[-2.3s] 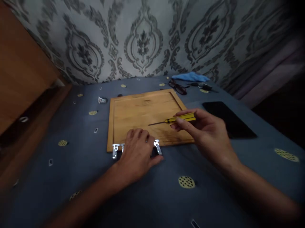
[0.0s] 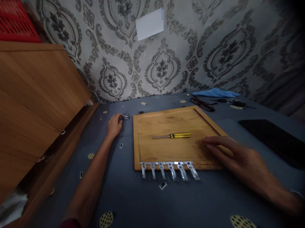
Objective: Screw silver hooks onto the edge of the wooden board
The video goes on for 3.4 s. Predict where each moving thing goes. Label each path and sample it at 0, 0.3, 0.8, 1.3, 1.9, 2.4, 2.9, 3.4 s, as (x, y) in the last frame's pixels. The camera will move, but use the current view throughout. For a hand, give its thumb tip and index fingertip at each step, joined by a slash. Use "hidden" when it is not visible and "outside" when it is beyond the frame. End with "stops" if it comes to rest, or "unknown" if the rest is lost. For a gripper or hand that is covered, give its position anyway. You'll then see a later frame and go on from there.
right hand: (208, 147)/(203, 144) (207, 146)/(202, 143) (207, 147)/(203, 144) (146, 122)/(143, 123) (128, 120)/(128, 117) unknown

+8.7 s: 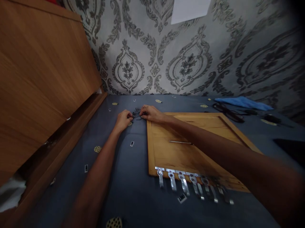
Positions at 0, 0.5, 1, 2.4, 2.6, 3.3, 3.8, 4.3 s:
right hand: (139, 117)/(137, 113) (138, 116)/(138, 113) (138, 118)/(138, 115) (139, 119)/(139, 119) (138, 120)/(138, 116) (137, 123)/(137, 120) (142, 120)/(139, 119) (167, 222)/outside

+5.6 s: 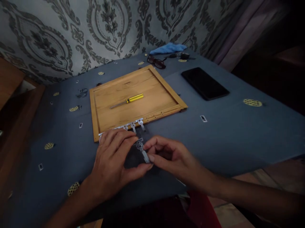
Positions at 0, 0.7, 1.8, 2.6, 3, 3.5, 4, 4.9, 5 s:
silver hook: (142, 150) (158, 132) (150, 122) stops
left hand: (149, 158)/(142, 141) (162, 140)/(152, 119) (157, 129)/(150, 119) (158, 131)/(149, 118) (156, 130)/(146, 120) (154, 129)/(147, 121) (154, 129)/(147, 121) (149, 126)/(142, 120) (148, 127)/(142, 120)
right hand: (143, 157)/(145, 154) (154, 129)/(158, 134) (158, 116)/(155, 120) (162, 126)/(151, 123) (162, 126)/(150, 124) (162, 125)/(152, 124) (163, 125)/(153, 122) (162, 127)/(150, 125) (162, 127)/(150, 124)

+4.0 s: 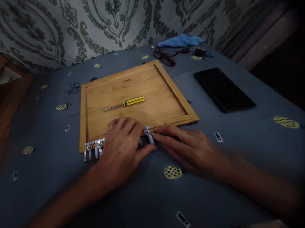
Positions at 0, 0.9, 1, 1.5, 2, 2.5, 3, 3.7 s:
silver hook: (149, 134) (151, 135) (152, 135) (152, 134) (152, 135) (150, 134) (158, 130) (167, 121)
left hand: (153, 144)/(145, 133) (146, 141)/(139, 132) (146, 141)/(139, 132) (149, 146)/(141, 134) (148, 145)/(142, 134) (149, 146)/(142, 134) (147, 147)/(141, 135) (150, 147)/(141, 135)
right hand: (165, 143)/(152, 137) (163, 143)/(148, 137) (163, 143)/(149, 137) (163, 143)/(148, 137) (158, 144)/(147, 137) (152, 143)/(150, 145) (156, 138)/(161, 143) (178, 123)/(178, 123)

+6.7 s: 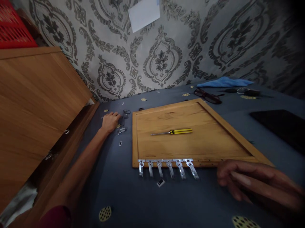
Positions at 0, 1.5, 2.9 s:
left hand: (120, 121)/(118, 117) (235, 191)/(223, 175) (203, 172)/(202, 160)

